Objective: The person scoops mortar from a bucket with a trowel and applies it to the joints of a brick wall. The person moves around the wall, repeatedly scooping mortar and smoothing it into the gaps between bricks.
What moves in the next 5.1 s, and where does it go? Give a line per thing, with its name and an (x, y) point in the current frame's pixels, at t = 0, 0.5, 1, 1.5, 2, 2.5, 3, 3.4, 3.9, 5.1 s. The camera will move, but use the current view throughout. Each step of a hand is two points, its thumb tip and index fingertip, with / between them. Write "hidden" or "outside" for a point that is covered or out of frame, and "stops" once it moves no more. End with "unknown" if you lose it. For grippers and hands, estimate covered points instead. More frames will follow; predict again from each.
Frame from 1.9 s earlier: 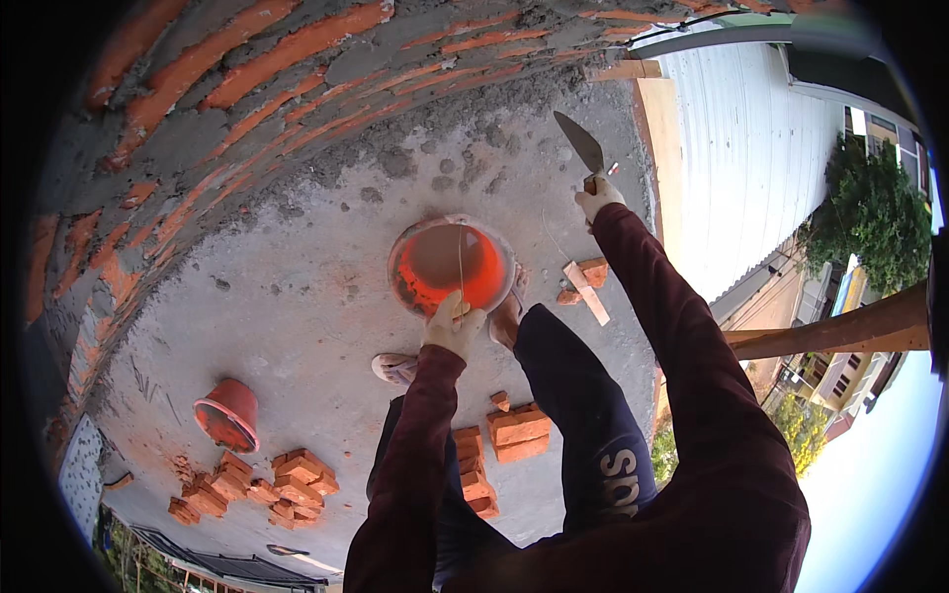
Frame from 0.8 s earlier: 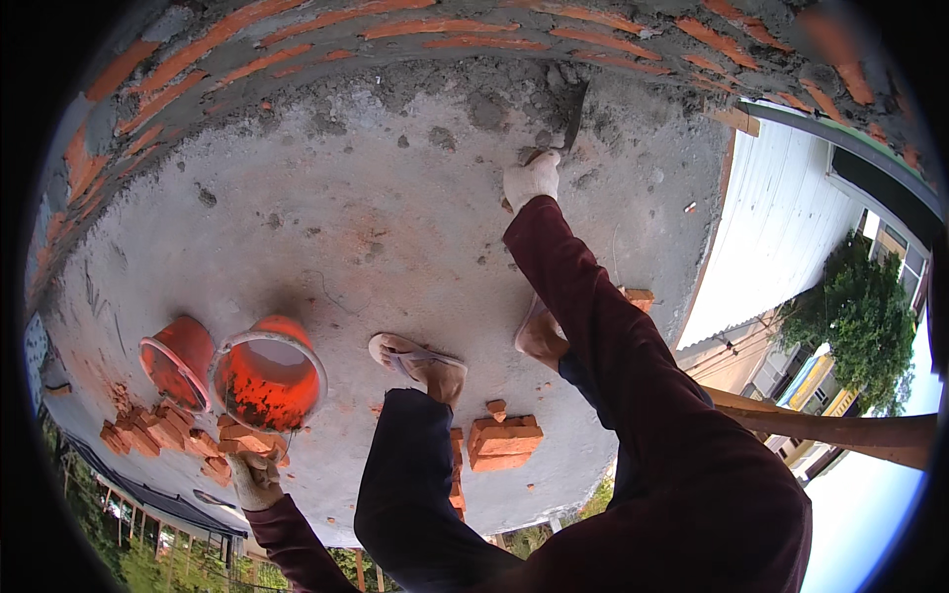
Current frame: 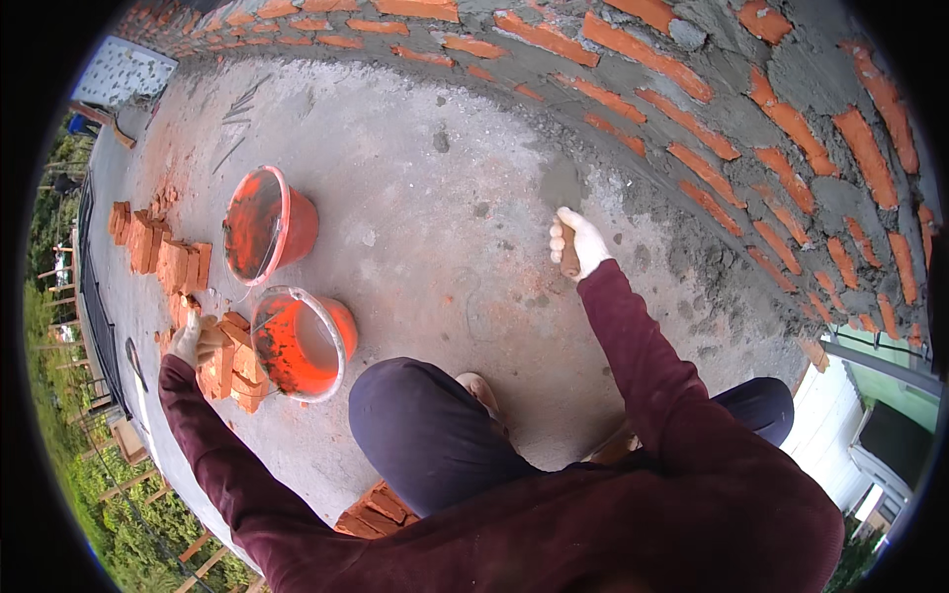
metal trowel with wooden handle: (562, 187) (402, 191) (573, 207) (595, 219) (609, 216) (631, 287) (643, 217) (659, 216) (590, 212) (689, 244)
mortar-stained orange bucket: (268, 225) (288, 213) (269, 203) (341, 80) (460, 138) (550, 264) (564, 270) (581, 258) (533, 277) (595, 283)
left hand: (190, 308)/(211, 320) (260, 227)/(257, 233) (213, 196)/(224, 207) (220, 83)/(246, 81) (329, 112)/(327, 113) (463, 192)/(462, 201) (488, 196)/(478, 213) (520, 200)/(506, 213) (446, 209)/(437, 217) (544, 215)/(539, 217)
right hand: (562, 209)/(559, 219) (410, 214)/(417, 224) (561, 239)/(553, 251) (573, 245)/(563, 257) (609, 242)/(598, 254) (665, 304)/(670, 303) (670, 241)/(675, 237) (683, 246)/(693, 248) (602, 232)/(601, 251) (706, 277)/(714, 277)

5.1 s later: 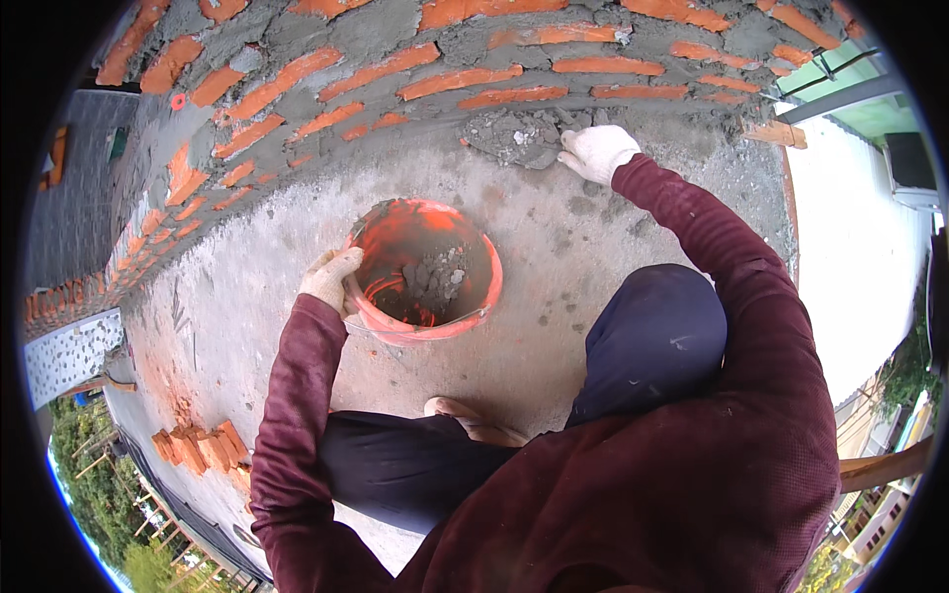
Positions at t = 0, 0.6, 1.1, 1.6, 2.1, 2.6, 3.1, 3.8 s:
metal trowel with wooden handle: (522, 144) (518, 162) (607, 192) (587, 152) (581, 135) (522, 183) (613, 222) (593, 241)
mortar-stained orange bucket: (424, 271) (412, 280) (412, 283) (432, 269) (439, 256) (432, 266) (420, 278) (426, 279)
left hand: (352, 253)/(355, 255) (334, 260)/(333, 269) (333, 261)/(333, 270) (355, 252)/(353, 261) (367, 237)/(364, 241) (354, 241)/(356, 240) (340, 259)/(343, 263) (345, 260)/(347, 264)
right hand: (566, 157)/(579, 148) (544, 181)/(557, 199) (650, 197)/(658, 193) (629, 162)/(636, 154) (625, 144)/(630, 137) (552, 197)/(559, 215) (652, 237)/(657, 225) (635, 241)/(645, 239)

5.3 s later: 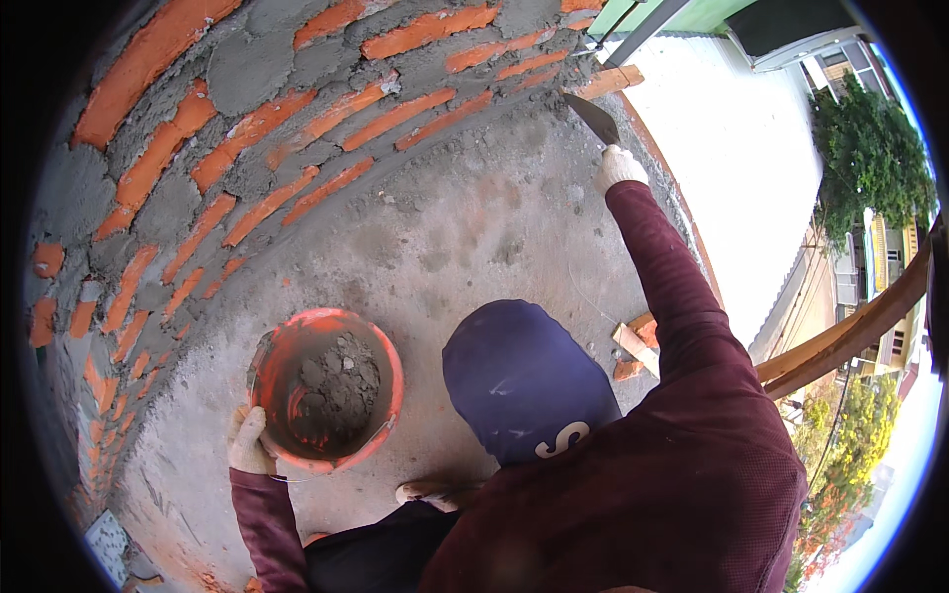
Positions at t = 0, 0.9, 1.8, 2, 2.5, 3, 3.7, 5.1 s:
metal trowel with wooden handle: (596, 122) (541, 137) (476, 256) (460, 238) (401, 199) (401, 282) (334, 229) hidden
mortar-stained orange bucket: (325, 390) (324, 404) (331, 395) (330, 397) (323, 384) (330, 390) (325, 396) outside
left hand: (252, 407)/(257, 415) (257, 430)/(261, 432) (261, 417)/(266, 420) (260, 422)/(267, 427) (257, 413)/(264, 417) (263, 419)/(270, 422) (289, 409)/(295, 418) outside
right hand: (606, 163)/(611, 159) (555, 185)/(559, 177) (527, 247)/(529, 242) (499, 215)/(507, 211) (435, 180)/(441, 167) (435, 264)/(443, 253) (378, 219)/(394, 199) (467, 463)/(501, 412)

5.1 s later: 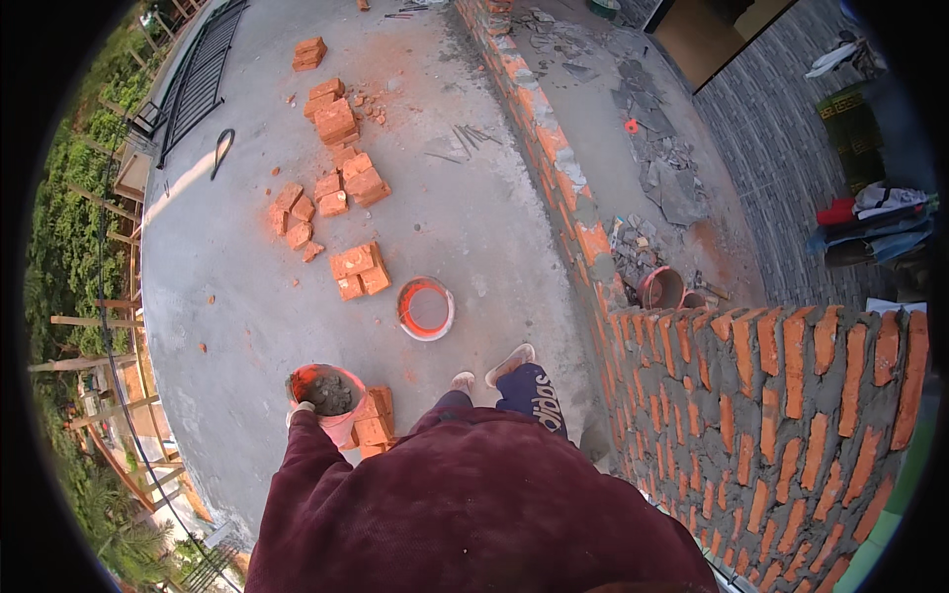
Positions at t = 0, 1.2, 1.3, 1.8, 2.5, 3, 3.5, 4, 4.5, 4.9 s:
metal trowel with wooden handle: hidden hidden hidden (431, 26) outside (463, 45) (465, 68) (428, 68) (467, 63) (464, 48)
mortar-stained orange bucket: (328, 403) (328, 243) (329, 180) (290, 131) (312, 54) (364, 13) (393, 35) (406, 17) (418, 23) (418, 33)
left hand: (311, 407)/(301, 410) (311, 250)/(314, 258) (305, 197)/(301, 201) (267, 133)/(267, 138) (296, 55)/(293, 56) (348, 11)/(346, 13) (376, 27)/(376, 27) (391, 9)/(393, 9) (406, 14)/(408, 14) (408, 26)/(408, 27)
right hand: (578, 457)/(579, 460) (544, 195)/(552, 196) (541, 181)/(546, 185) (431, 34)/(440, 42) outside (454, 46)/(461, 48) (462, 66)/(464, 69) (434, 68)/(439, 73) (469, 64)/(474, 70) (465, 53)/(470, 58)

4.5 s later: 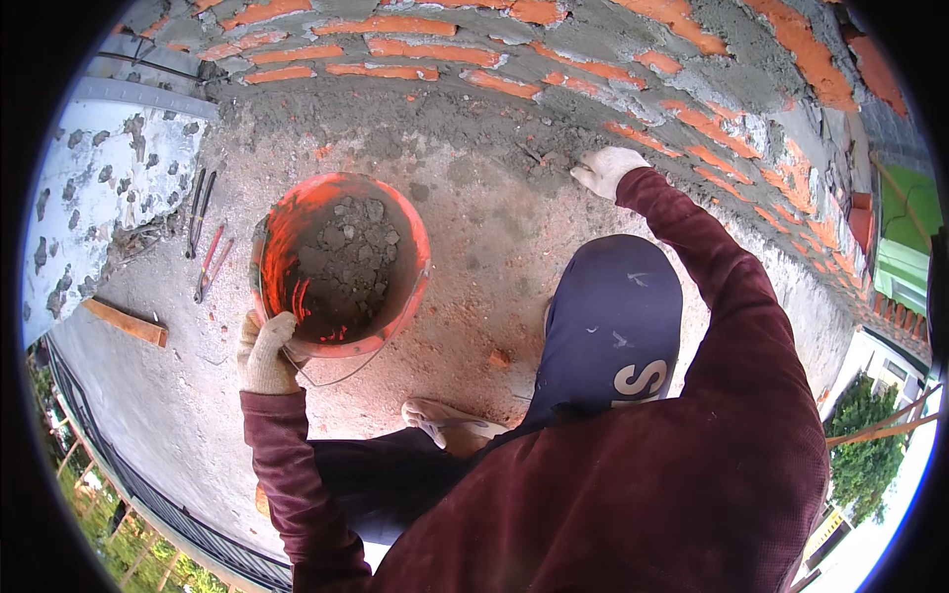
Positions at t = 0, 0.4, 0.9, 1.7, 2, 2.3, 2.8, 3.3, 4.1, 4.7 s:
metal trowel with wooden handle: (546, 160) (502, 137) (480, 232) (353, 150) (246, 199) (266, 127) (245, 141) (291, 160) (284, 131) (232, 140)
mortar-stained orange bucket: (341, 265) (394, 280) (352, 297) (328, 290) (332, 309) (331, 305) (314, 370) (284, 390) (298, 406) (318, 409)
left hand: (281, 314)/(278, 301) (346, 313)/(342, 305) (310, 339)/(307, 339) (299, 316)/(299, 323) (312, 370)/(310, 363) (310, 373)/(308, 368) (308, 416)/(299, 411) (281, 458)/(278, 442) (293, 472)/(293, 456) (314, 476)/(306, 458)
right hand: (574, 166)/(589, 163) (553, 159)/(569, 153) (523, 222)/(540, 212) (404, 158)/(417, 135) (258, 199)/(279, 191) (273, 148)/(286, 160) (250, 166)/(263, 161) (300, 196)/(310, 199) (291, 143)/(295, 152) (238, 142)/(243, 151)

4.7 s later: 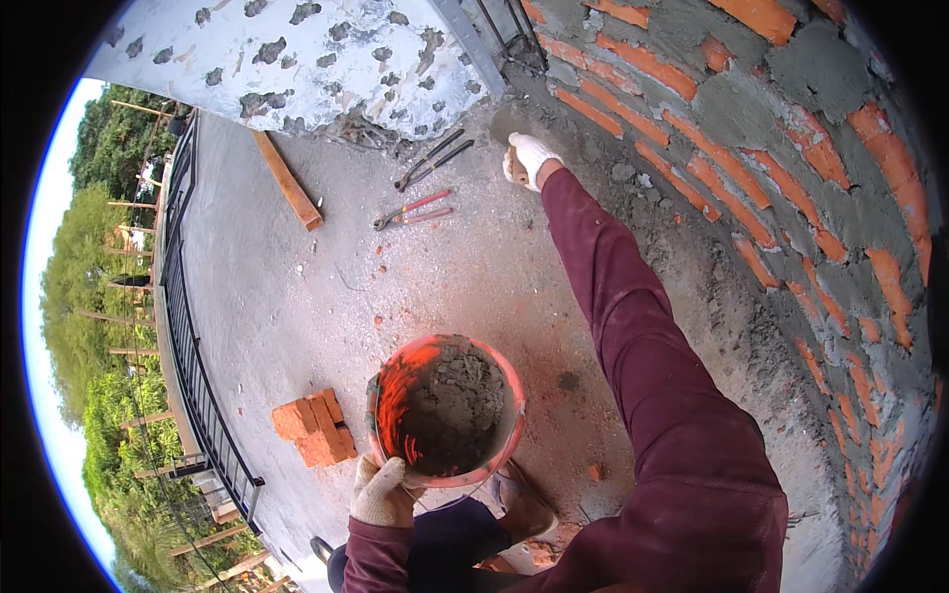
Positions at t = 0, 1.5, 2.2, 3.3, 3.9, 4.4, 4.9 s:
metal trowel with wooden handle: (507, 127) (579, 228) (641, 303) (662, 246) (636, 222) (633, 254) (708, 385)
mortar-stained orange bucket: (445, 411) (441, 284) (525, 282) (563, 297) (536, 288) (540, 289) (575, 304)
left hand: (396, 460)/(395, 437) (397, 299)/(393, 285) (475, 273)/(472, 261) (528, 285)/(517, 282) (472, 250)/(468, 257) (482, 256)/(477, 249) (518, 285)/(515, 273)
right hand: (511, 133)/(510, 144) (594, 245)/(582, 257) (676, 333)/(687, 334) (689, 290)/(705, 291) (647, 255)/(640, 274) (653, 288)/(641, 310) (732, 421)/(740, 414)

